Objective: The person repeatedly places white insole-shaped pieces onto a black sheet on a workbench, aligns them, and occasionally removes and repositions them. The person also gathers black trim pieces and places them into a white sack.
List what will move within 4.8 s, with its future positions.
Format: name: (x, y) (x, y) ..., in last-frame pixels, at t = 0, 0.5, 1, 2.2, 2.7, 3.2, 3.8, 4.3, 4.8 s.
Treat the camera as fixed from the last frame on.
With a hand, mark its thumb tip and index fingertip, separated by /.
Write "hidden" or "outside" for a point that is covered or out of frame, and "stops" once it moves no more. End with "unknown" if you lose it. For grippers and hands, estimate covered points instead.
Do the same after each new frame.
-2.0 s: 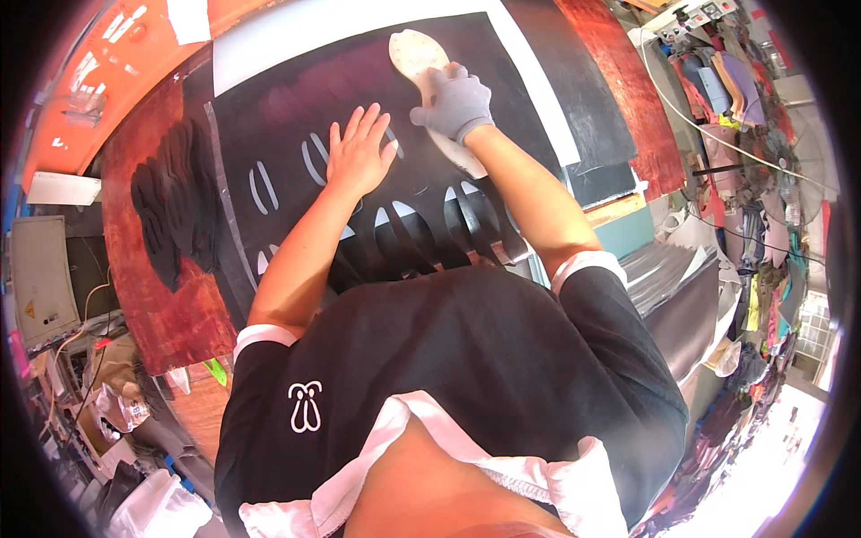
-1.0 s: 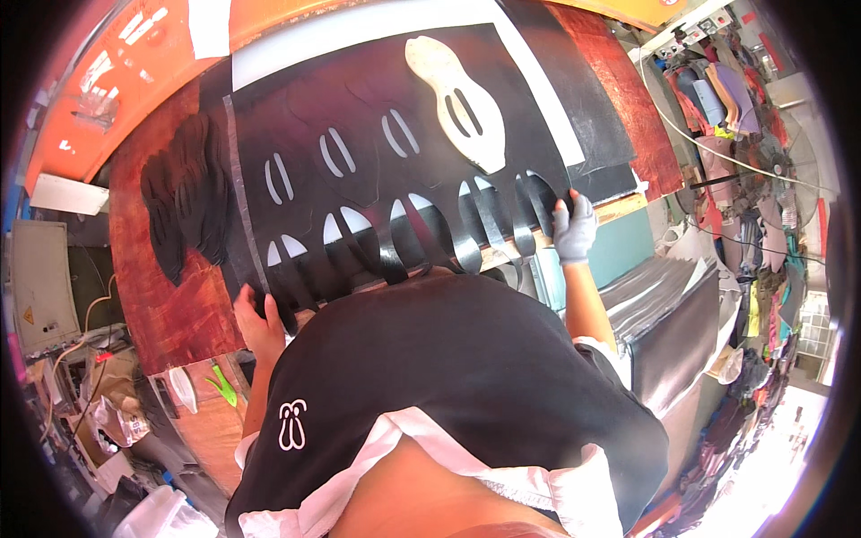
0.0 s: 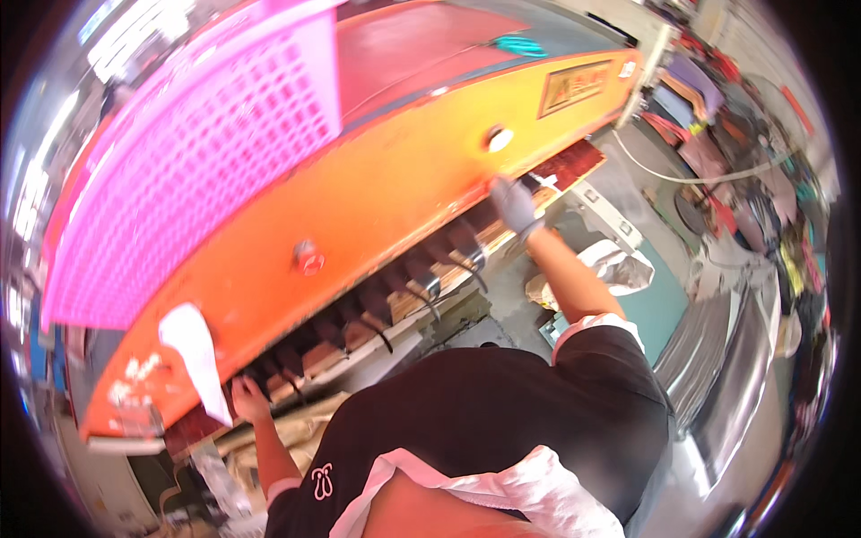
cream insole-shaped cutting die: (393, 236) (393, 236) (393, 236) (386, 225) (399, 217) (400, 218) (429, 191) (431, 204) (431, 202)
red wooden sliding press table: (383, 309) (399, 296) (386, 302) (380, 291) stops
left hand: (242, 374)/(243, 380) (253, 364)/(251, 368) (262, 380)/(261, 390) (363, 277)/(349, 253) (379, 278)/(371, 254) (399, 252)/(382, 218) (374, 255)/(377, 248) (378, 255)/(374, 242) (402, 220)/(413, 173)
right hand: (489, 187)/(488, 187) (492, 218)/(496, 224) (507, 236)/(510, 240) (369, 248)/(390, 207) (382, 214)/(391, 209) (382, 207)/(387, 209) (415, 179)/(417, 180) (433, 211)/(450, 178) (476, 260)/(489, 217)

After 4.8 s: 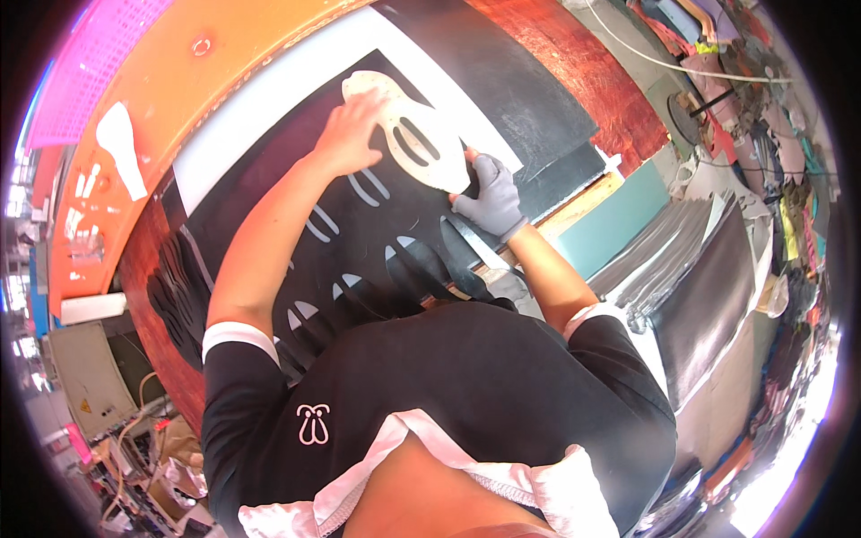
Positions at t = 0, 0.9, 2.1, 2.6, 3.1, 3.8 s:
cream insole-shaped cutting die: (408, 130) (406, 126) (392, 118) (405, 106) (507, 84) (433, 105)
left hand: (375, 150)/(385, 96) (386, 153)/(450, 126) (363, 70)/(334, 55) (360, 35)/(353, 34) (490, 19)/(469, 25) (363, 13)/(367, 10)
right hand: (459, 194)/(476, 147) (491, 167)/(489, 143) (434, 207)/(451, 146) (427, 175)/(455, 125) (556, 134)/(514, 117) (455, 192)/(489, 142)

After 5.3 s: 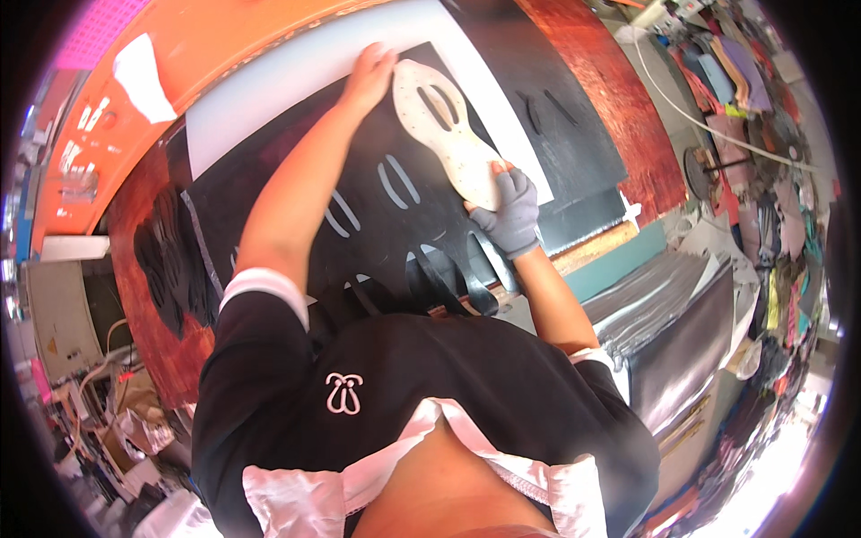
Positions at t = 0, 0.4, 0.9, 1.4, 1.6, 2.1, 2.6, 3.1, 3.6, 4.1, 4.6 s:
cream insole-shaped cutting die: (449, 132) (455, 105) (455, 121) (455, 121) (455, 121) (455, 121) (455, 121) (455, 121) (455, 121) (455, 121) (410, 141)
black sheet with cut-outs: (363, 222) (363, 222) (376, 197) (382, 214) (364, 201) (367, 230) (388, 201) (389, 174) (356, 238) (349, 225) (320, 250)
red wooden sliding press table: (377, 215) (377, 215) (386, 196) (385, 206) (373, 198) (380, 224) (372, 216) (381, 191) (370, 243) (359, 227) (335, 243)
left hand: (396, 58)/(380, 46) (278, 174)/(263, 151) (293, 186)/(277, 160) (310, 219)/(296, 202) (378, 300)/(362, 285) (380, 263)/(356, 251) (422, 223)/(405, 205) (417, 219)/(405, 201) (415, 310)/(390, 298) (407, 327)/(384, 314) (388, 273)/(378, 247)
right hand: (468, 206)/(497, 163) (453, 161)/(486, 125) (549, 225)/(554, 221) (549, 216)/(551, 217) (526, 198)/(530, 202) (582, 122)/(585, 108) (550, 145)/(552, 136) (547, 130)/(546, 121) (543, 199)/(545, 197) (500, 170)/(518, 148) (420, 203)/(442, 151)

